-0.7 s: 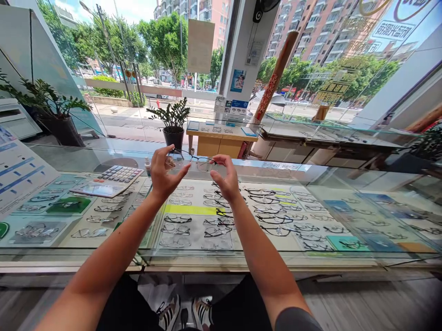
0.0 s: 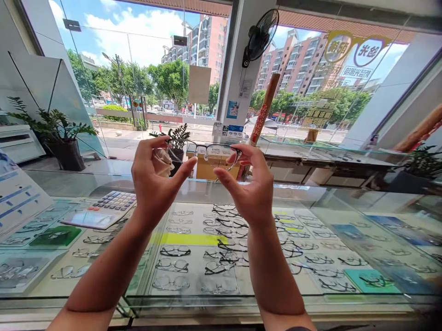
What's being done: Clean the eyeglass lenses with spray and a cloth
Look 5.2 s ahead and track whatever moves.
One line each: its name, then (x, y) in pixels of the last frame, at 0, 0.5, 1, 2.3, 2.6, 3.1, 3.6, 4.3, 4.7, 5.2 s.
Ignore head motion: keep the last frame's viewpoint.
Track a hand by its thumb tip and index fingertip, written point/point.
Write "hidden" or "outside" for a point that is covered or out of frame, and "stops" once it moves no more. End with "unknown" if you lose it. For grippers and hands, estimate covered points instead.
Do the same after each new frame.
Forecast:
left hand: (195, 161)/(170, 141) (197, 162)/(177, 146) (196, 162)/(175, 144) (198, 164)/(177, 145) (198, 164)/(176, 146) (196, 163)/(176, 147) (197, 163)/(178, 147) (195, 163)/(179, 147) stops
right hand: (214, 168)/(229, 149) (218, 164)/(233, 147) (222, 165)/(231, 147) (221, 166)/(228, 149) (220, 166)/(228, 148) (221, 165)/(229, 148) (224, 164)/(231, 146) stops

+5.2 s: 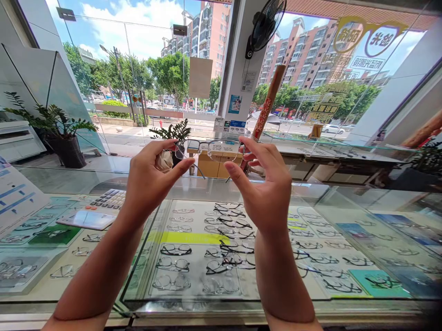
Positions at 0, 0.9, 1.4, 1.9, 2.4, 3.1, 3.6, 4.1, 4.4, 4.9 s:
left hand: (195, 160)/(179, 146) (198, 161)/(173, 145) (198, 161)/(176, 146) (197, 160)/(174, 142) (193, 157)/(177, 135) (192, 154)/(163, 129) (191, 158)/(160, 132) (194, 160)/(160, 133) (194, 158)/(163, 129) (198, 158)/(167, 130)
right hand: (229, 161)/(234, 137) (225, 163)/(227, 143) (226, 164)/(228, 144) (227, 162)/(230, 142) (224, 163)/(232, 141) (222, 162)/(230, 135) (238, 149)/(230, 140) (240, 151)/(228, 143) stops

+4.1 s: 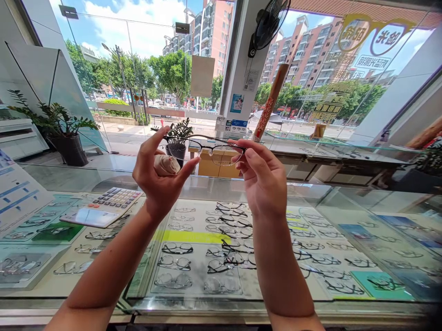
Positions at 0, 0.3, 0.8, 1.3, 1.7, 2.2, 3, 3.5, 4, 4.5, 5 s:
half-rim eyeglasses with thin metal temples: (207, 149) (206, 147) (208, 147) (204, 148) (211, 157) (220, 172) (257, 173) (279, 205) (273, 209) (268, 214) (268, 214)
beige cleaning cloth: (166, 165) (168, 163) (171, 165) (166, 164) (176, 165) (183, 169) (186, 182) (184, 193) (184, 193) (189, 199) (195, 209)
left hand: (197, 159)/(164, 132) (198, 157)/(167, 127) (202, 157)/(171, 129) (197, 155)/(167, 130) (209, 165)/(185, 131) (219, 181)/(198, 148) (212, 199)/(212, 170) (204, 211)/(201, 189) (202, 210)/(196, 195) (208, 214)/(190, 208) (248, 254)/(239, 247)
right hand: (245, 150)/(233, 142) (245, 150)/(233, 145) (245, 149)/(231, 144) (240, 150)/(229, 147) (233, 158)/(227, 155) (221, 169)/(218, 179) (257, 175)/(257, 179) (278, 199)/(277, 199) (272, 199)/(273, 202) (272, 200)/(273, 200) (307, 274)/(308, 263)

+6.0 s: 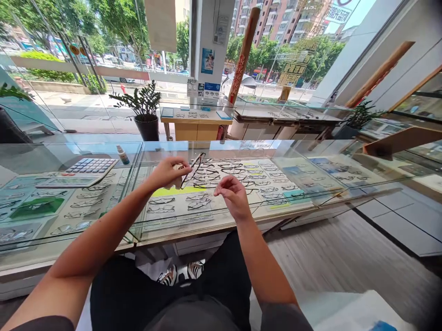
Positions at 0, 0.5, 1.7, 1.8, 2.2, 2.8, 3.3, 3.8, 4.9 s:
dark full-rim eyeglasses: (193, 171) (163, 150) (166, 156) (165, 156) (165, 156) (167, 159) (169, 158) (166, 158) (165, 156)
beige cleaning cloth: (178, 171) (148, 165) (155, 163) stops
left hand: (193, 170)/(188, 173) (163, 146)/(163, 150) (168, 158)/(167, 161) stops
right hand: (219, 188)/(221, 183) (177, 152)/(173, 151) (167, 159)/(171, 163) (167, 159)/(171, 163) (170, 157)/(173, 161) (187, 142)/(190, 141) (173, 155)/(180, 151) (183, 158)/(181, 149) (164, 166)/(165, 161)

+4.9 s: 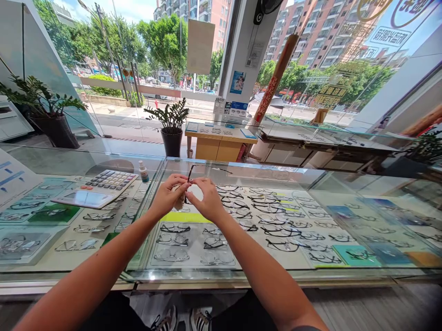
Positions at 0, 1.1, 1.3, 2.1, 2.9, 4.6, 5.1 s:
dark full-rim eyeglasses: (189, 182) (202, 175) stops
small spray bottle: (144, 172) (144, 172) (144, 172) (144, 172) (143, 171) (160, 174) (144, 172)
left hand: (190, 185)/(189, 187) (185, 185)/(181, 183) (186, 182)/(183, 187) (179, 190)/(177, 190) (152, 171)/(139, 160) (162, 163)/(165, 173) (152, 174)/(147, 171)
right hand: (185, 193)/(187, 185) (196, 185)/(195, 179) (196, 184)/(196, 178) (196, 184)/(196, 179) (195, 187)/(193, 182) (197, 180)/(189, 182) (199, 178)/(191, 180)

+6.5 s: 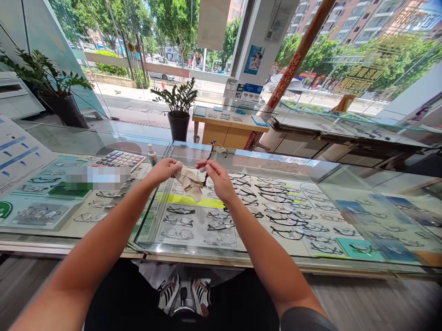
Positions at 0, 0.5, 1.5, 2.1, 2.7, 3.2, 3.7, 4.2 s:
beige cleaning cloth: (191, 181) (196, 173) (198, 177) (197, 174) (201, 175) (201, 178) (201, 180) (205, 178)
left hand: (185, 166)/(179, 168) (195, 165)/(187, 168) (199, 171)/(199, 172) (199, 170)/(200, 176) (201, 173)/(203, 172) (205, 181)/(198, 182) (205, 175)/(201, 180) (197, 167)/(206, 174)
right hand: (204, 163)/(196, 167) (204, 165)/(197, 167) (201, 168)/(195, 168) (202, 166)/(196, 164) (202, 165)/(200, 166) (202, 167)/(199, 169) (199, 168)/(199, 171) (209, 163)/(207, 166)

